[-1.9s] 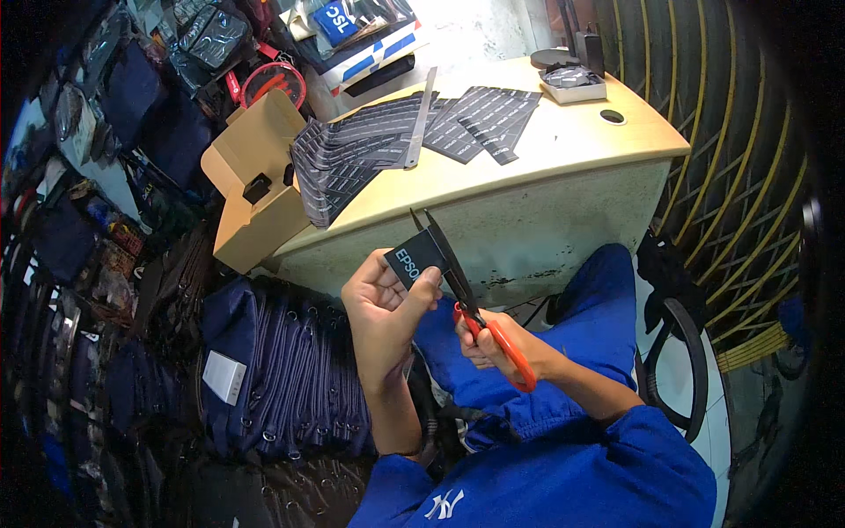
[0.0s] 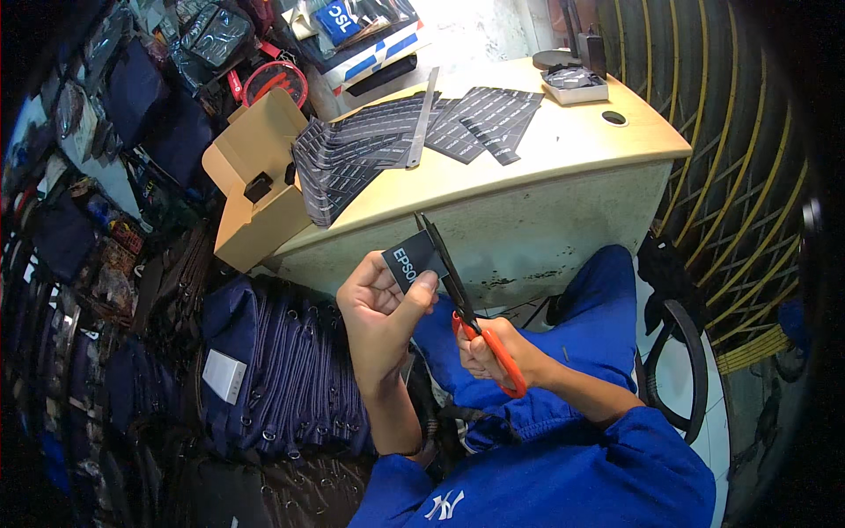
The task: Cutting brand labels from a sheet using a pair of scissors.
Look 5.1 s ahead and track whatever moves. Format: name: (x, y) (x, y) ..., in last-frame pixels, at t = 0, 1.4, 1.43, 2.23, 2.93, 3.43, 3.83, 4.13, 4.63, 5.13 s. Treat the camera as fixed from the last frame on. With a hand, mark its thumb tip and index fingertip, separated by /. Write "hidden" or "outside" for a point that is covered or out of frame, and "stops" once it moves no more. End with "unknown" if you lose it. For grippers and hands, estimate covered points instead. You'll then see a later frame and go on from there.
orange-handled scissors: (467, 312) (529, 267) (530, 265) (566, 94) (587, 91) (565, 101) (609, 173) (531, 221) (528, 199) (500, 250)
single black Epson label: hidden (468, 283) (468, 281) (535, 89) hidden hidden hidden hidden hidden hidden
strip of black Epson labels: (490, 139) (490, 139) (490, 139) (490, 139) (490, 139) (490, 139) (489, 162) (501, 209) (501, 264) (476, 278)
right hand: (474, 344)/(473, 353) (489, 305)/(495, 310) (490, 303)/(495, 308) (547, 97)/(549, 109) (584, 107)/(592, 108) (571, 123)/(576, 117) (575, 175)/(582, 187) (527, 224)/(509, 246) (495, 225)/(510, 228) (474, 284)/(476, 265)

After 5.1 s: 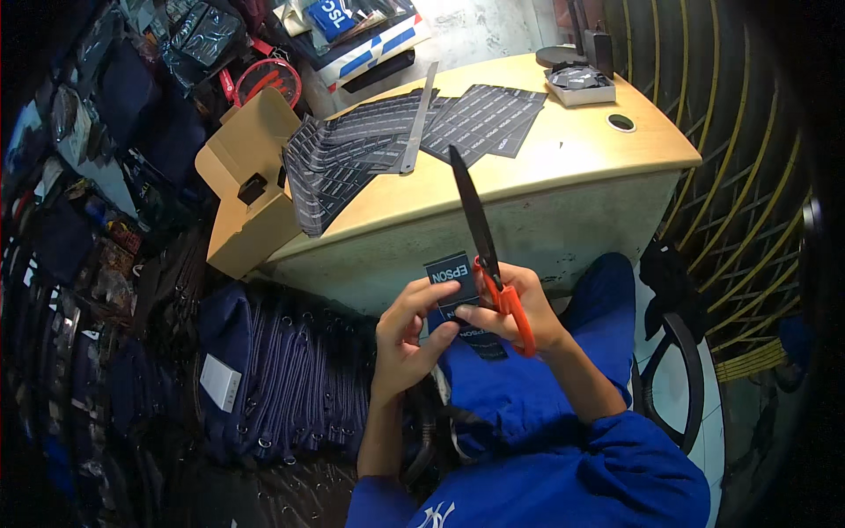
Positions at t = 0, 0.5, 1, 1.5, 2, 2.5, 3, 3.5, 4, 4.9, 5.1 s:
orange-handled scissors: (492, 275) (527, 269) (546, 325) (541, 355) (534, 355) (535, 356) (535, 357) (537, 359) (541, 364) (533, 360) (532, 360)
strip of black Epson labels: (465, 306) (441, 281) (430, 323) (438, 362) stops
left hand: (457, 324)/(442, 276) (455, 298)/(430, 257) (445, 343)/(424, 274) (449, 390)/(457, 313) stops
right hand: (463, 311)/(466, 290) (505, 312)/(504, 286) (556, 397)/(553, 327) (561, 420)/(570, 358) (553, 412)/(560, 361) (553, 412)/(561, 361) (551, 416)/(557, 364) (545, 411)/(559, 366) (568, 425)/(553, 367) (547, 409)/(559, 372) (547, 409)/(559, 374)

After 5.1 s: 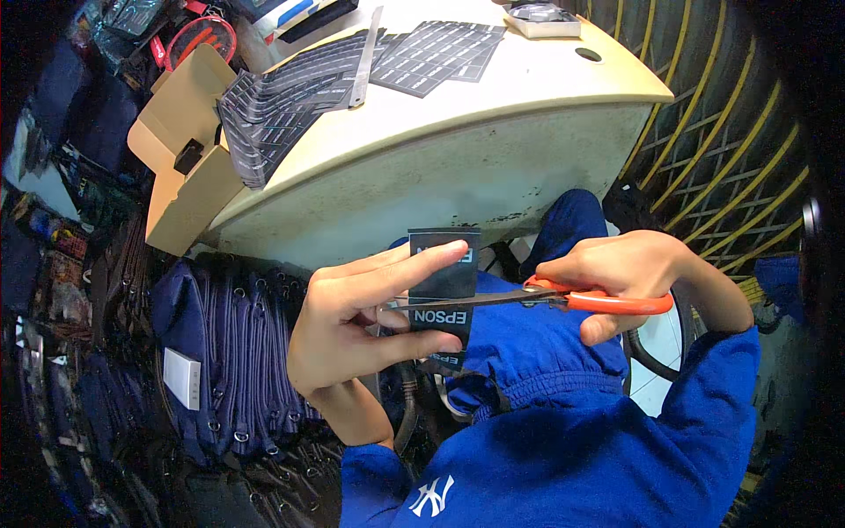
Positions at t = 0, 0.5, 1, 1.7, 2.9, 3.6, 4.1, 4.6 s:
strip of black Epson labels: (442, 304) (441, 303) (439, 307) (440, 306) (441, 309) (439, 321) (440, 330) (437, 341)
left hand: (449, 349)/(457, 244) (447, 351)/(459, 244) (448, 352)/(455, 247) (444, 357)/(453, 246) (436, 369)/(449, 251) (446, 355)/(457, 253) stops
right hand: (576, 348)/(568, 307) (564, 340)/(564, 303) (559, 335)/(574, 311) (560, 338)/(580, 315) (569, 349)/(582, 315) (567, 352)/(593, 312) (571, 354)/(585, 315) (566, 340)/(603, 304)

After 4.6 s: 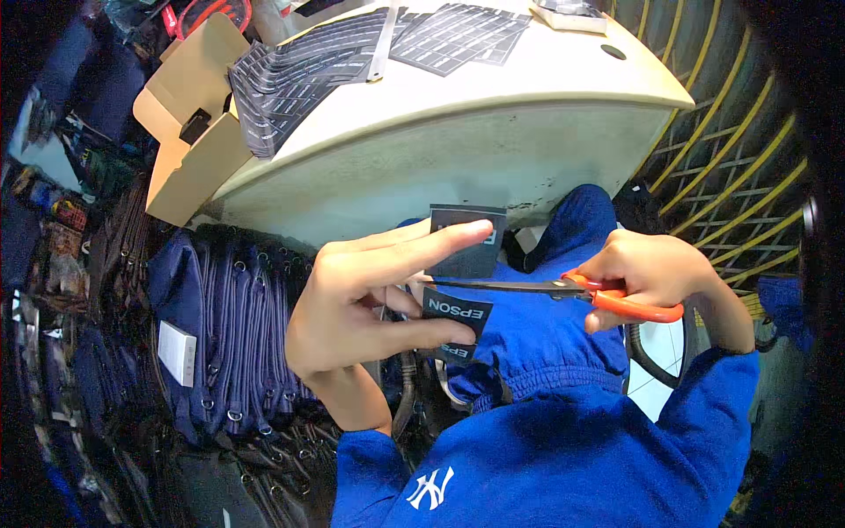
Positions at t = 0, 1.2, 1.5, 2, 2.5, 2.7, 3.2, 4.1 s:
orange-handled scissors: (565, 288) (482, 32) (492, 30) (497, 205) (508, 187) (528, 208) (595, 280) (590, 300)
strip of black Epson labels: (454, 326) (440, 263) (446, 276) (455, 255) (441, 247) (407, 253) (403, 300) (448, 320)
single black Epson label: (466, 242) hidden hidden (490, 52) stops
left hand: (457, 342)/(473, 223) (451, 258)/(421, 160) (438, 254)/(412, 169) (453, 234)/(395, 156) (456, 261)/(440, 179) (425, 275)/(390, 182) (422, 339)/(386, 222) (448, 373)/(463, 266)
right hand: (582, 334)/(618, 301) (472, 56)/(488, 71) (485, 54)/(504, 73) (470, 265)/(461, 240) (474, 242)/(475, 220) (515, 283)/(501, 220) (628, 370)/(595, 285) (616, 366)/(624, 308)

